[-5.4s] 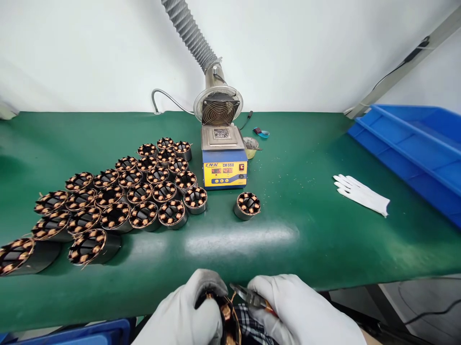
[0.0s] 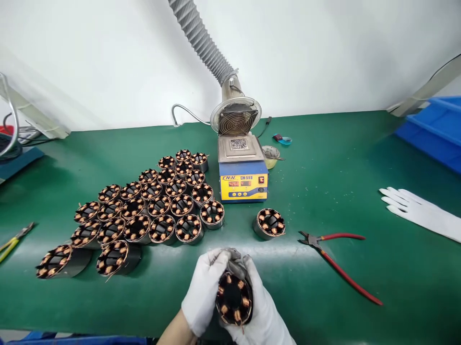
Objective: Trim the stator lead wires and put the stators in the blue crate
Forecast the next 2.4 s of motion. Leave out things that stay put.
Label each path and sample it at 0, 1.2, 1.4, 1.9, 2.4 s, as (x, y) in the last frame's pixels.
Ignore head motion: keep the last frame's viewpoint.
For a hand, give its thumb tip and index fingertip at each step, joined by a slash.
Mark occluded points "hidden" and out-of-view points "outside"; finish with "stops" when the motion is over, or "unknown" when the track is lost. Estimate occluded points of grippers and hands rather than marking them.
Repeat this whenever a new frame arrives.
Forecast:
left hand: (228, 248)/(233, 251) (230, 269)/(226, 259) (237, 276)/(233, 250) (221, 261)/(222, 255) (228, 266)/(227, 266)
right hand: (222, 315)/(246, 258) (225, 314)/(246, 256) (227, 314)/(244, 257) (224, 311)/(237, 267) (223, 318)/(236, 268)

